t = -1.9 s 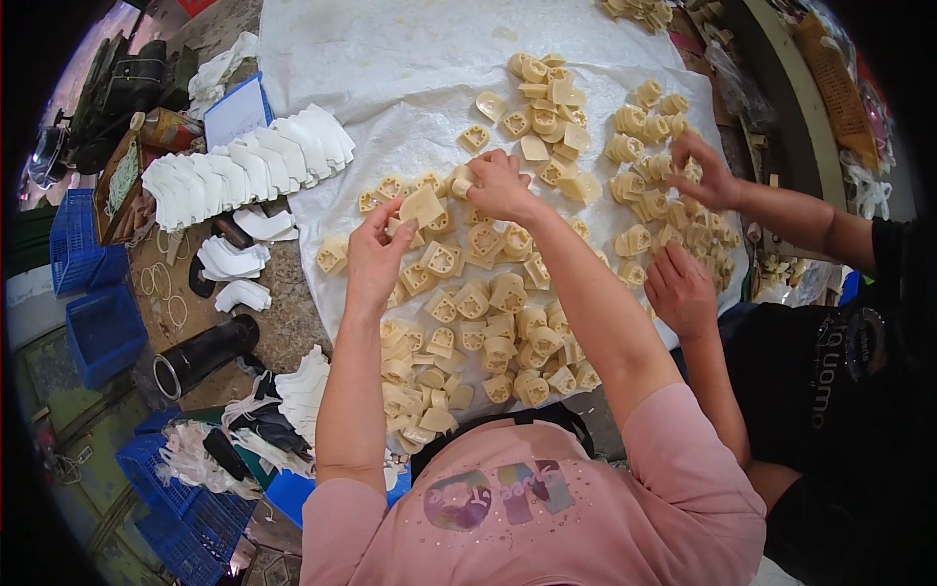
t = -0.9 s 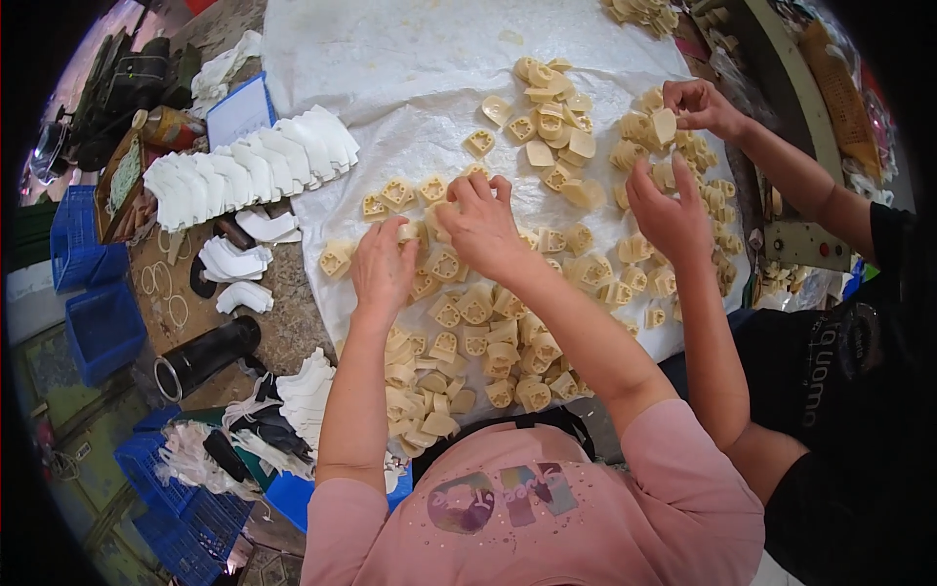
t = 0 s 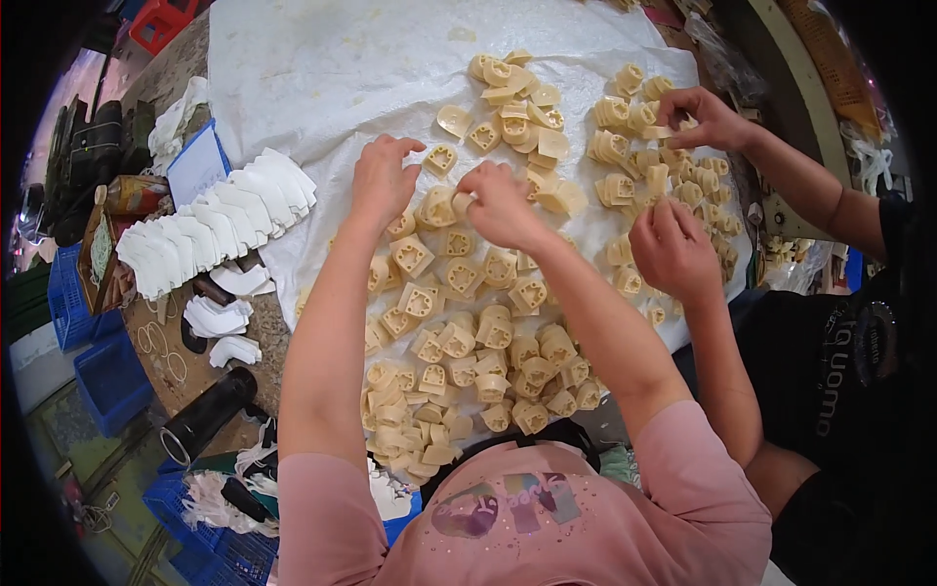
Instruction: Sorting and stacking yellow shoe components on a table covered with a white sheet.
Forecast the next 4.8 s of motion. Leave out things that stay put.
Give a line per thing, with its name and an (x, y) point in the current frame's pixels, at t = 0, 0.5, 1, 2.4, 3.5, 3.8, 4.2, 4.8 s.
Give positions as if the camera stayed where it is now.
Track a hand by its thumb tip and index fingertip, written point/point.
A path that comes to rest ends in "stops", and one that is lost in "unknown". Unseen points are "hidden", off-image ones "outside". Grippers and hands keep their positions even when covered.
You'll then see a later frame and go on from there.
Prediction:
yellow heel piece: (441, 158) (443, 160) (362, 197) hidden hidden hidden hidden hidden
yellow heel piece: (454, 120) (454, 120) (454, 120) (435, 104) hidden hidden hidden hidden
yellow heel piece: (485, 136) (485, 136) (482, 125) (545, 205) (533, 299) (547, 325) (536, 296) hidden
left hand: (415, 168)/(419, 149) (432, 173)/(441, 149) (360, 212)/(353, 184) (445, 121)/(427, 95) (439, 319)/(445, 287) (478, 334)/(475, 301) (464, 362)/(466, 336) (478, 284)/(489, 248)
right hand: (474, 206)/(459, 198) (497, 159)/(497, 152) (499, 137)/(492, 127) (565, 243)/(565, 224) (568, 312)/(557, 293) (565, 339)/(555, 322) (551, 308)/(548, 296) (579, 226)/(577, 215)

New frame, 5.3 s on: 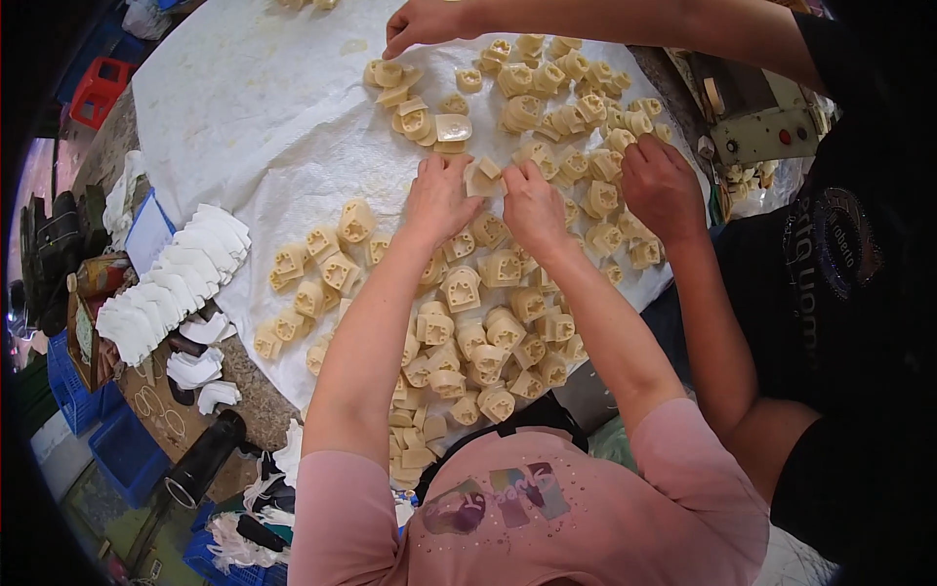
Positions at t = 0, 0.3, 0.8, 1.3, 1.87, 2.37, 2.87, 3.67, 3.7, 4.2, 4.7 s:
yellow heel piece: (480, 179) (483, 194) (483, 218) hidden hidden hidden hidden hidden hidden hidden hidden
yellow heel piece: (492, 170) (506, 177) (514, 222) (514, 222) hidden hidden hidden hidden hidden hidden hidden
stack of yellow heel pieces: hidden hidden hidden hidden hidden (411, 112) (411, 112) (406, 120) (415, 134) (432, 226) (444, 277)
left hand: (470, 201)/(468, 165) (473, 199)/(470, 180) (470, 223)/(483, 192) (470, 222)/(470, 205) (470, 210)/(472, 196) (456, 251)/(457, 243) (433, 190)/(432, 164) (416, 158)/(433, 123) (416, 160)/(430, 122) (411, 220)/(425, 182) (468, 289)/(444, 236)
right hand: (509, 194)/(507, 181) (524, 199)/(520, 189) (529, 219)/(522, 217) (541, 228)/(536, 228) (522, 231)/(518, 222) (518, 211)/(516, 192) (458, 145)/(460, 132) (558, 221)/(553, 210) (561, 227)/(556, 215) (557, 254)/(548, 236) (524, 288)/(521, 273)

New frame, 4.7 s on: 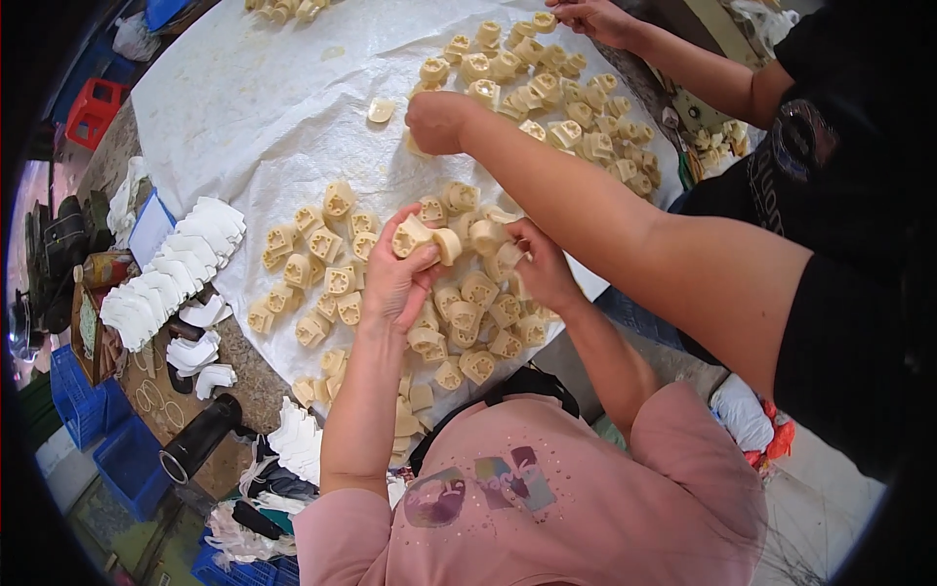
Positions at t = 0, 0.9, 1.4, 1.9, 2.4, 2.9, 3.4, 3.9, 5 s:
stack of yellow heel pieces: (414, 237) (449, 281) (438, 271) (433, 250) hidden hidden hidden hidden hidden
yellow heel piece: (381, 111) (381, 111) (381, 111) (381, 111) (381, 111) (381, 111) (381, 120) (413, 151) (544, 264)
yellow heel piece: (421, 146) (421, 146) (421, 146) (421, 146) (421, 146) (419, 150) (415, 141) (557, 180) (563, 275)
yellow heel piece: hidden (481, 283) (506, 257) (505, 260) (524, 226) hidden hidden hidden hidden
left hand: (435, 245)/(414, 204) (466, 286)/(448, 247) (449, 270)/(435, 245) (454, 251)/(432, 221) (432, 220)/(442, 192) (390, 154)/(394, 121) (368, 136)/(386, 101) (411, 160)/(406, 141) (535, 288)/(542, 249)
right hand: (492, 249)/(489, 235) (491, 292)/(492, 279) (520, 273)/(514, 257) (521, 274)/(518, 260) (533, 231)/(526, 207) (438, 157)/(440, 149) (437, 158)/(433, 151) (567, 216)/(573, 206) (570, 298)/(570, 288)

